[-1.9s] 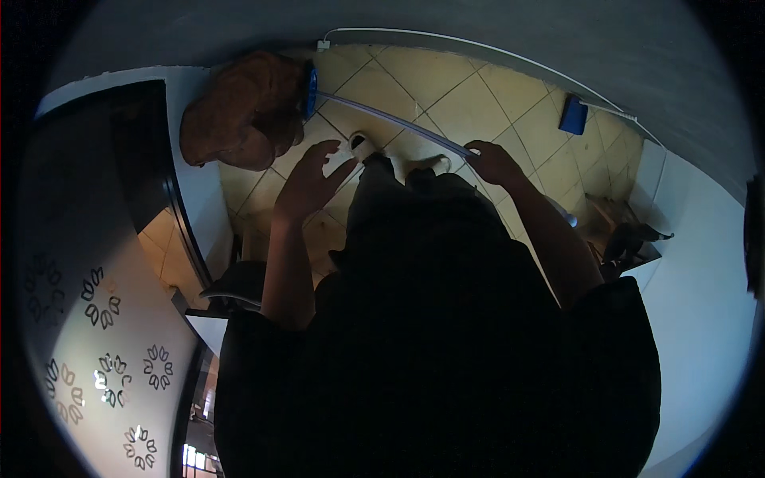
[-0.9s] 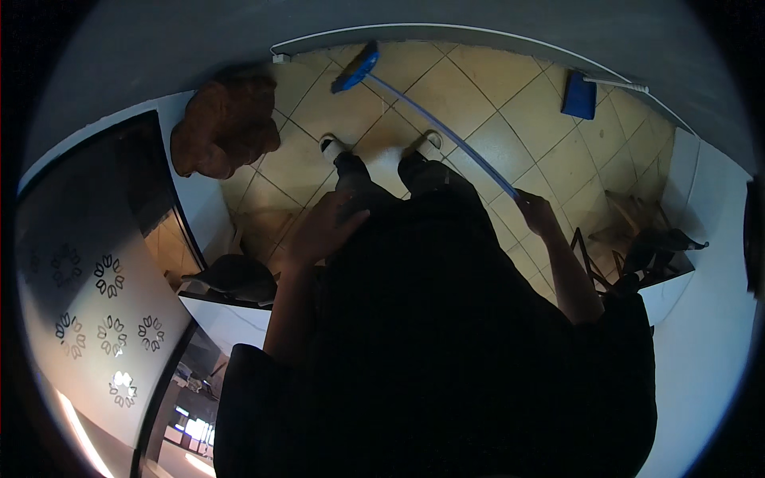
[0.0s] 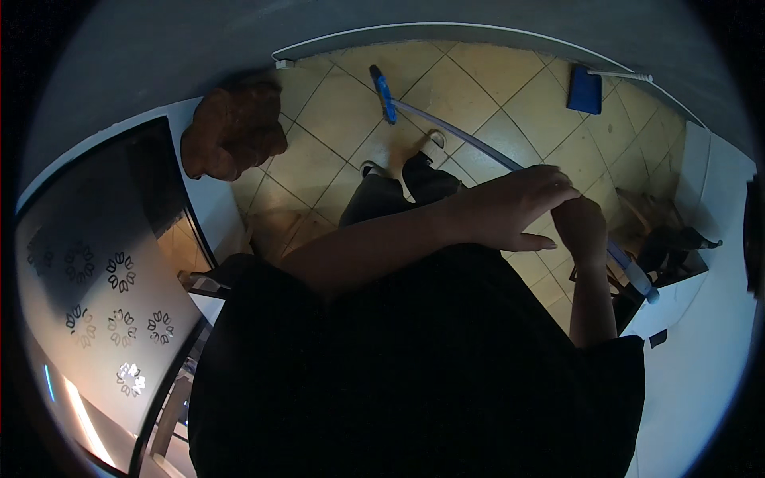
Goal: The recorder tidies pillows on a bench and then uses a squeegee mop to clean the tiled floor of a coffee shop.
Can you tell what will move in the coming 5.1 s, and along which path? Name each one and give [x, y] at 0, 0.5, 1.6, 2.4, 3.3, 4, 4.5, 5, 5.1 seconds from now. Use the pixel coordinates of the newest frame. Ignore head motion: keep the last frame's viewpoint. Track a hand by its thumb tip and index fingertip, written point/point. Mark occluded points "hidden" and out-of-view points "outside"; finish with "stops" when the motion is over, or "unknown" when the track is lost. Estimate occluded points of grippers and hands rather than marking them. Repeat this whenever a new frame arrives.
blue broom with long pale handle: [478, 143] [323, 186] [224, 166] [370, 137] [515, 162] [607, 147] [616, 176] [676, 133] [674, 138]
left hand: [550, 246]/[575, 191] [423, 221]/[413, 206] [192, 238]/[177, 240] [360, 255]/[346, 237] [547, 260]/[549, 249] [654, 278]/[665, 250] [662, 183]/[658, 168] [712, 218]/[717, 197] [707, 217]/[712, 201]
right hand: [550, 198]/[557, 200] [353, 232]/[350, 204] [254, 144]/[265, 142] [364, 128]/[366, 120] [477, 133]/[482, 127] [548, 118]/[554, 114] [581, 174]/[586, 170] [626, 102]/[634, 99] [625, 102]/[631, 99]

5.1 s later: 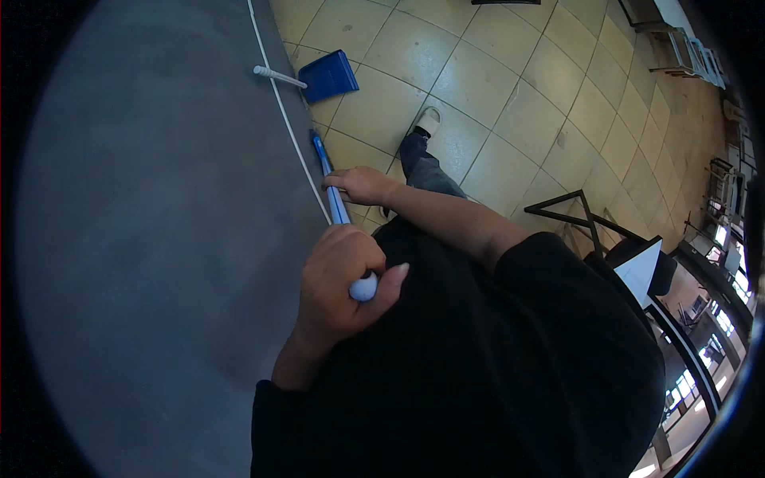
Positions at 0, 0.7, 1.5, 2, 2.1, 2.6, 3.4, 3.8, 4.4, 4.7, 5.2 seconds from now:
blue broom with long pale handle: [333, 195] outside outside outside outside outside outside outside outside outside hidden
left hand: [408, 272]/[378, 277] outside outside unknown
right hand: [338, 194]/[329, 186] [374, 17]/[370, 8] outside outside outside outside outside outside outside outside outside

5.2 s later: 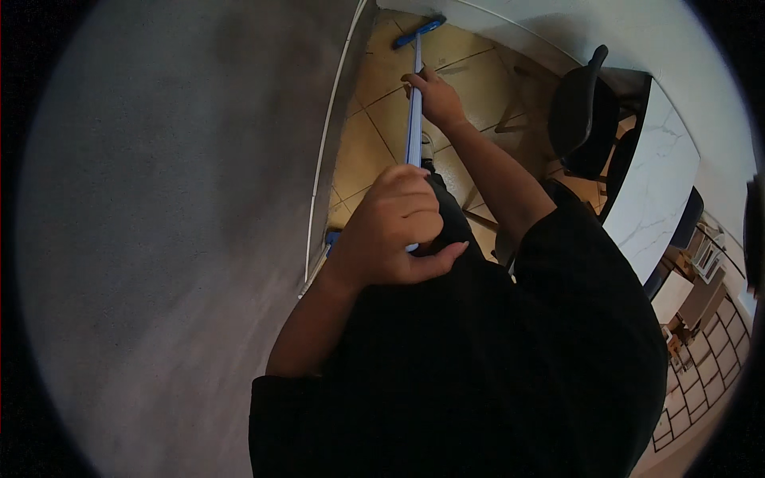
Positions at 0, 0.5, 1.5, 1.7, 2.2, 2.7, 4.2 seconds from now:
blue broom with long pale handle: [416, 105] [393, 112] [401, 163] [400, 171] [459, 152] [343, 271] [428, 407]
left hand: [451, 239]/[419, 242] [392, 188]/[378, 210] [487, 266]/[438, 279] [451, 363]/[398, 347] [463, 239]/[431, 249] [364, 370]/[346, 377] [429, 466]/[421, 466]
right hand: [408, 93]/[406, 85] [391, 113]/[391, 104] [376, 162]/[374, 156] [386, 163]/[384, 157] [457, 129]/[460, 125] [348, 234]/[349, 232] [410, 359]/[413, 356]

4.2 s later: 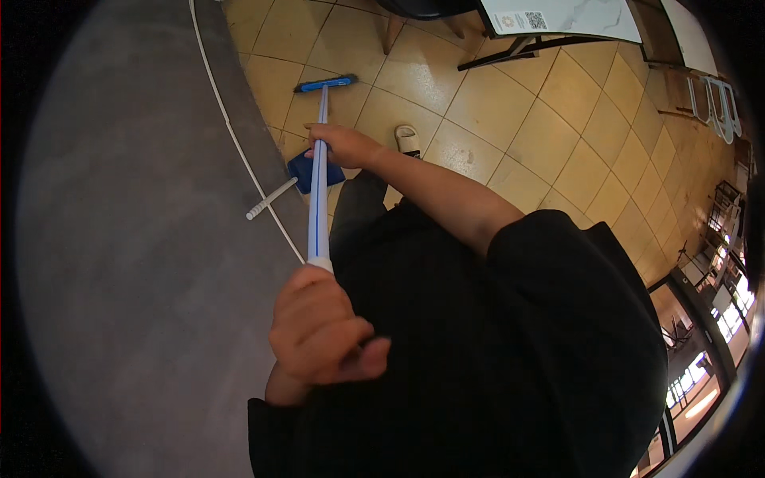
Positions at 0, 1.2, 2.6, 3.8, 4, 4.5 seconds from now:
blue broom with long pale handle: [320, 155] [419, 322] [657, 273] [655, 224] [664, 215] [664, 160]
left hand: [397, 332]/[361, 333] [474, 412]/[466, 411] [682, 336]/[678, 332] [675, 302]/[671, 300] [703, 320]/[700, 314] [713, 238]/[711, 233]
right hand: [318, 153]/[316, 143] [403, 277]/[396, 274] [621, 239]/[624, 233] [619, 195]/[623, 190] [609, 182]/[613, 174] [610, 142]/[612, 134]

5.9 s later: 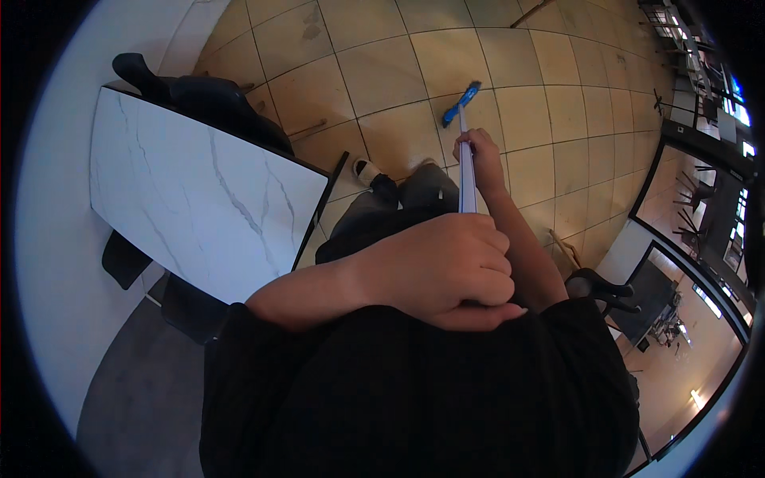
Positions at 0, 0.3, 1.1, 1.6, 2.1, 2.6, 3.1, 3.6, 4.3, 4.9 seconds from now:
blue broom with long pale handle: [465, 155] [404, 89] outside outside outside outside outside outside hidden outside
left hand: [509, 317]/[465, 297] [522, 327]/[446, 273] outside outside unknown
right hand: [458, 148]/[462, 144] [389, 103]/[396, 94] [410, 31]/[416, 21] [395, 28]/[395, 19] outside outside outside outside outside outside

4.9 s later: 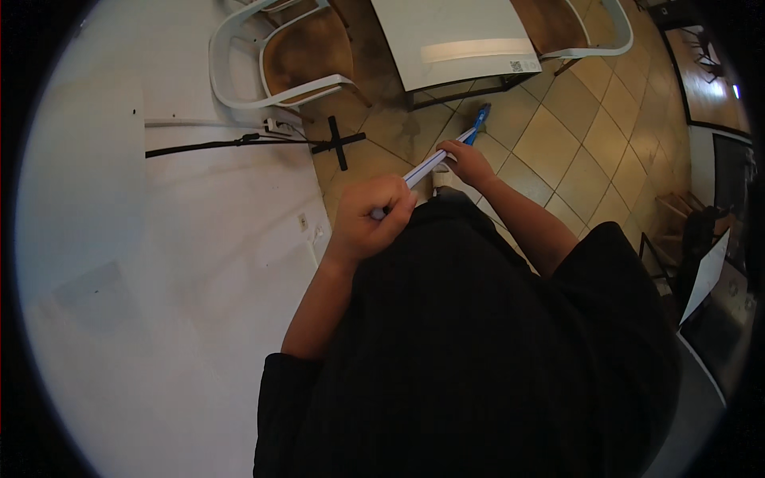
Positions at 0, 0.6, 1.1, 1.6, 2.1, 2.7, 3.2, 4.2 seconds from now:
blue broom with long pale handle: [433, 161] [415, 170] [559, 127] [571, 127] [602, 85] [626, 80] [650, 87] [683, 187]
left hand: [411, 207]/[393, 217] [450, 262]/[413, 249] [583, 184]/[564, 174] [629, 181]/[620, 160] [686, 128]/[665, 93] [650, 92]/[642, 73] [702, 112]/[699, 94] [720, 186]/[721, 184]
right hand: [440, 161]/[437, 152] [405, 173]/[404, 165] [529, 132]/[531, 124] [530, 134]/[529, 127] [563, 112]/[563, 103] [606, 104]/[608, 98] [608, 94]/[610, 89] [645, 185]/[648, 188]

